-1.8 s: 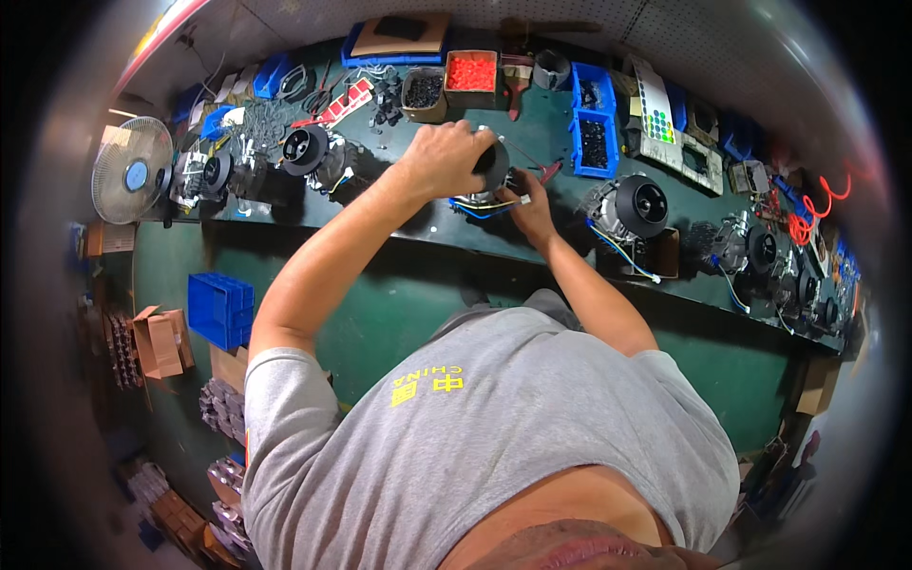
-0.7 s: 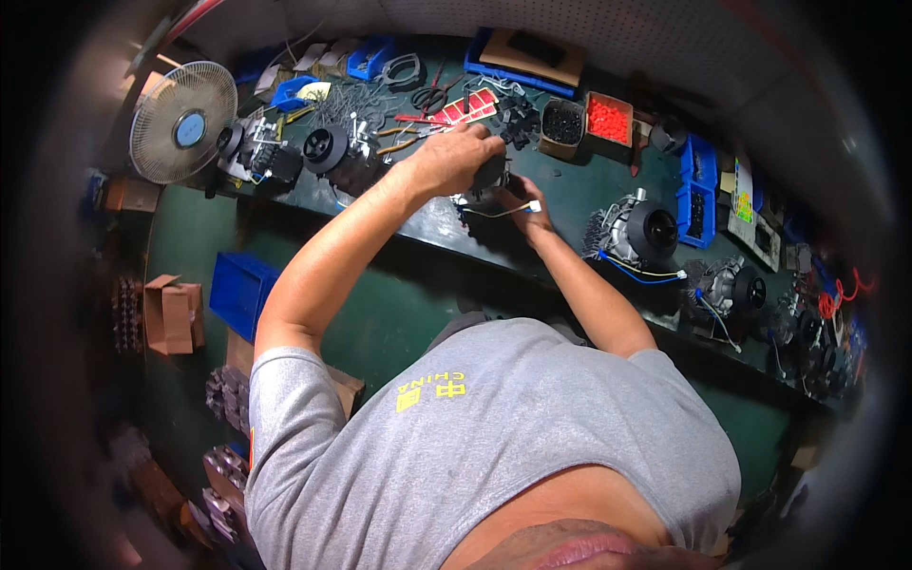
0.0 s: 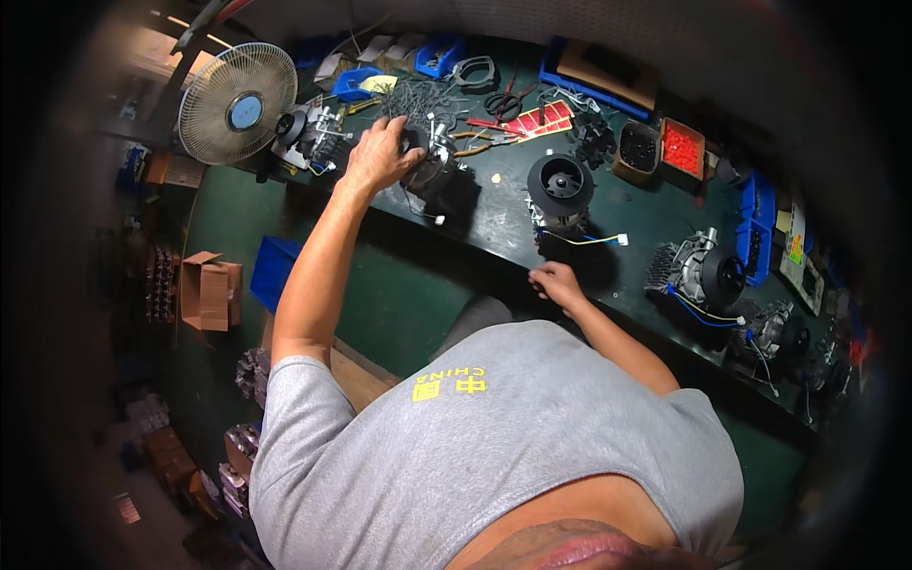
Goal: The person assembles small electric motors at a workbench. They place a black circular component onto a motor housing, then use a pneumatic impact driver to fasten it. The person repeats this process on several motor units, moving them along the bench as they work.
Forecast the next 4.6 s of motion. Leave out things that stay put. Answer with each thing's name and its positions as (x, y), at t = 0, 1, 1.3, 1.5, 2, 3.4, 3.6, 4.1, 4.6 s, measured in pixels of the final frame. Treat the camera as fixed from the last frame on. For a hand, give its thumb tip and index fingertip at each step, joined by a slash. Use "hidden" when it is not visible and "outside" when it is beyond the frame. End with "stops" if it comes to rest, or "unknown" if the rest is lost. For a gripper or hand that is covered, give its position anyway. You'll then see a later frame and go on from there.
motor with black impeller: (560, 197) (560, 197) (560, 197) (569, 200) (568, 199) (578, 200) (579, 199) (562, 195) (562, 196)
left hand: (421, 147)/(403, 118) (417, 93)/(403, 84) (539, 177)/(544, 129) (588, 203)/(576, 150) (519, 139)/(593, 109) (541, 177)/(598, 190) (543, 176)/(597, 188) (561, 186)/(563, 157) (559, 186)/(567, 157)
right hand: (532, 273)/(532, 276) (464, 182)/(485, 170) (561, 263)/(558, 266) (590, 239)/(607, 240) (580, 224)/(594, 221) (571, 255)/(546, 257) (600, 244)/(585, 229) (534, 226)/(592, 209) (537, 227)/(595, 209)

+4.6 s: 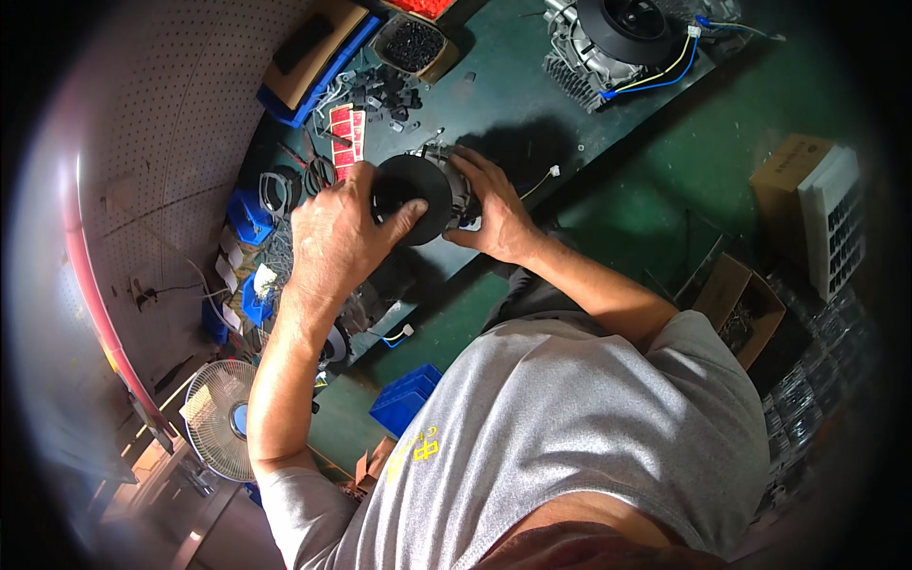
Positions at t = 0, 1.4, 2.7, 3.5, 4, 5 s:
motor with black impeller: (339, 336) (339, 336) (336, 320) stops
motor with black impeller: (277, 401) (277, 401) (277, 401) (276, 393) (272, 404) (309, 487)
left hand: (406, 211)/(374, 183) (339, 181)/(292, 149) (288, 341)/(254, 332) (274, 385)/(266, 390) (265, 391)/(254, 384) (472, 373)/(474, 367)
right hand: (455, 231)/(458, 155) (452, 229)/(454, 154) (369, 311)/(340, 266) (323, 390)/(300, 375) (329, 381)/(306, 372) (560, 323)/(548, 311)

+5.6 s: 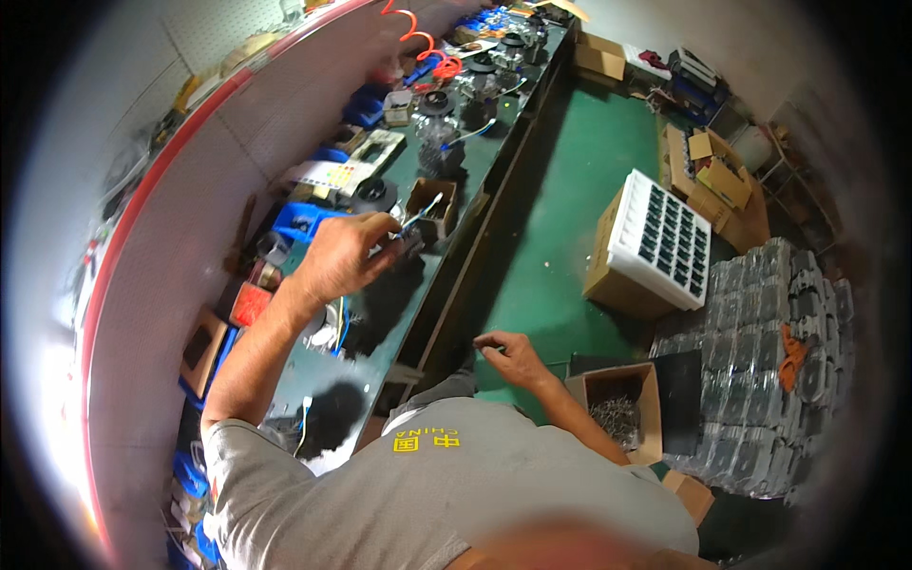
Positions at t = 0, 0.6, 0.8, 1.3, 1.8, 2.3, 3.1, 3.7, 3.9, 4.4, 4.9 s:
motor with black impeller: (437, 131) (437, 131) (437, 131) (484, 74) stops
motor with black impeller: (482, 85) (482, 85) (482, 85) (482, 85) (494, 83) (485, 93) (485, 92) (496, 74) (496, 71) (499, 65) (504, 58)
left hand: (394, 248)/(395, 234) (491, 97)/(484, 92) (487, 87)/(481, 80) (484, 62)/(478, 47) (514, 42)/(495, 35) (508, 47)/(514, 38) (496, 40)/(480, 34) (511, 42)/(513, 35) (512, 31)/(491, 30) (509, 42)/(503, 36) (514, 32)/(491, 34)
right hand: (487, 350)/(480, 342) (597, 259)/(594, 257) (598, 190)/(594, 189) (542, 86)/(537, 85) (519, 69)/(525, 60) (509, 71)/(510, 60) stops

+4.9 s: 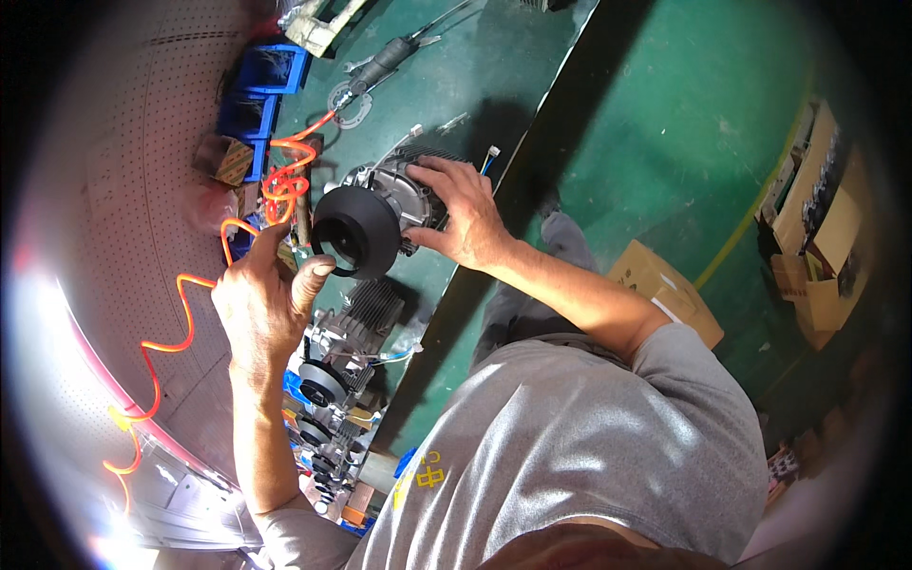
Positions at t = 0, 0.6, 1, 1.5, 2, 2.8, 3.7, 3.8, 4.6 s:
motor with black impeller: (322, 432) (322, 432) (322, 432) (322, 432) (322, 432) (322, 432) (341, 415) (338, 407) (325, 416)
motor with black impeller: (343, 353) (343, 353) (343, 353) (343, 353) (343, 353) (340, 352) (355, 350) (354, 347) (352, 331)
motor with black impeller: (378, 221) (376, 219) (375, 219) (367, 232) (387, 205) stops
left hand: (339, 261)/(284, 229) (376, 266)/(313, 211) (348, 274)/(356, 210) (326, 234)/(259, 202) (358, 258)/(348, 242) (337, 381)/(315, 382) (323, 423)/(308, 424) (323, 423)/(307, 423) (303, 341)/(290, 330)
right hand: (413, 239)/(414, 170) (415, 238)/(416, 167) (424, 225)/(417, 162) (427, 219)/(421, 158) (435, 211)/(425, 151) (400, 341)/(374, 330) (392, 345)/(367, 345) (390, 345)/(366, 346) (422, 70)/(404, 40)

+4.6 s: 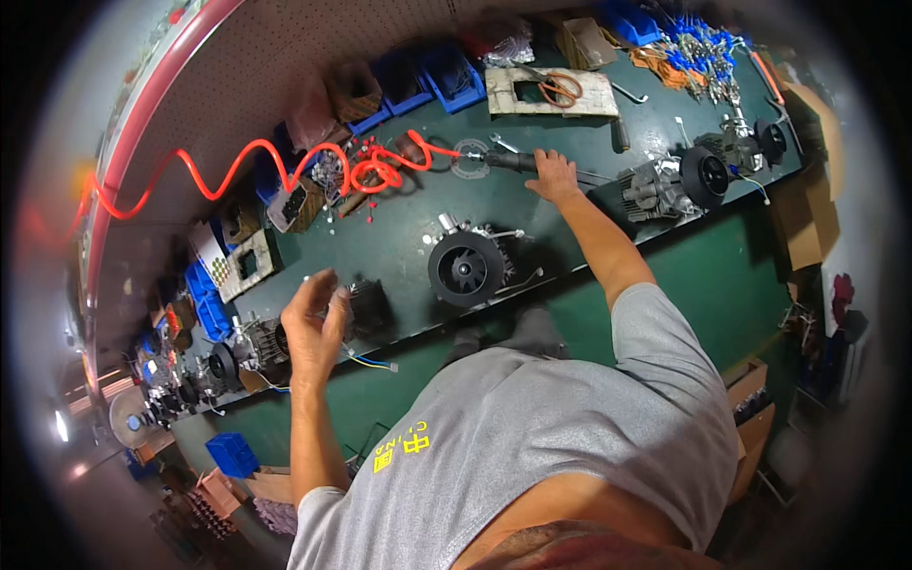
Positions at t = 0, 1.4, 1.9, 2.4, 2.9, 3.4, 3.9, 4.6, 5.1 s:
pneumatic driver with orange coiled hose: (516, 162) (296, 217) (265, 234) (257, 254) (246, 216) (279, 196) (298, 261) (365, 202) (358, 209)
left hand: (340, 292)/(331, 276) (288, 245)/(305, 170) (245, 269)/(242, 222) (261, 300)/(247, 244) (260, 245)/(233, 215) (299, 262)/(233, 192) (320, 300)/(298, 229) (406, 171)/(390, 164) (394, 174)/(383, 174)
right hand: (532, 183)/(540, 154) (318, 240)/(338, 233) (192, 244)/(212, 241) (186, 290)/(190, 268) (221, 231)/(229, 188) (290, 241)/(297, 236) (423, 222)/(403, 186) (476, 286)/(501, 233) (475, 286)/(497, 234)

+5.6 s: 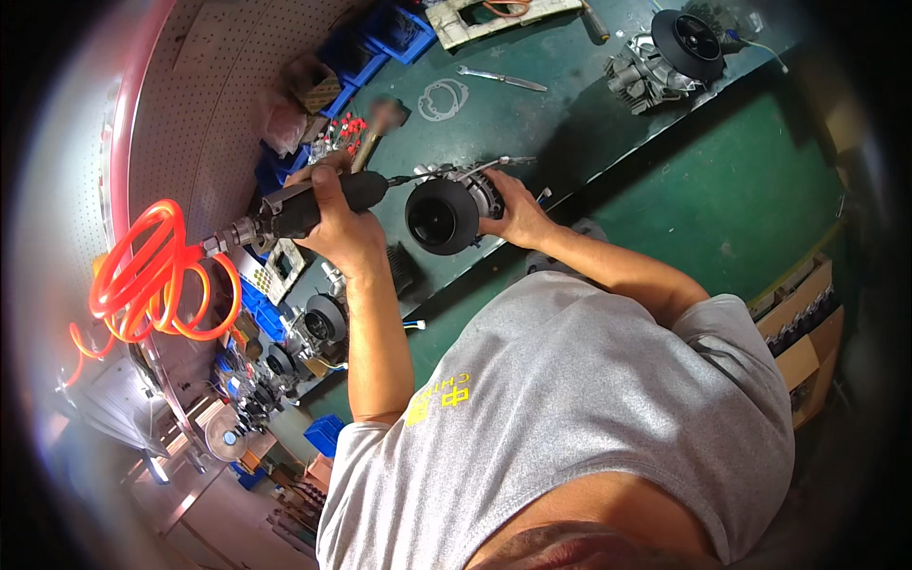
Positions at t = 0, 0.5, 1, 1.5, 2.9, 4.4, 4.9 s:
motor with black impeller: (453, 211) (450, 211) (452, 208) (460, 205) (449, 218) (458, 265) (479, 252)
pneumatic driver with orange coiled hose: (322, 202) (344, 192) (330, 197) (286, 258) (365, 313) (388, 315) (419, 270)
left hand: (330, 170)/(317, 166) (381, 166)/(358, 160) (353, 169)/(337, 164) (305, 218)/(296, 216) (416, 284)/(386, 281) (444, 293)/(403, 274) (470, 247)/(435, 232)
right hand: (474, 228)/(484, 170) (474, 227)/(483, 167) (467, 167)/(461, 153) (463, 139)/(459, 129) (480, 211)/(492, 161) (531, 207)/(526, 203) (485, 221)/(497, 183)

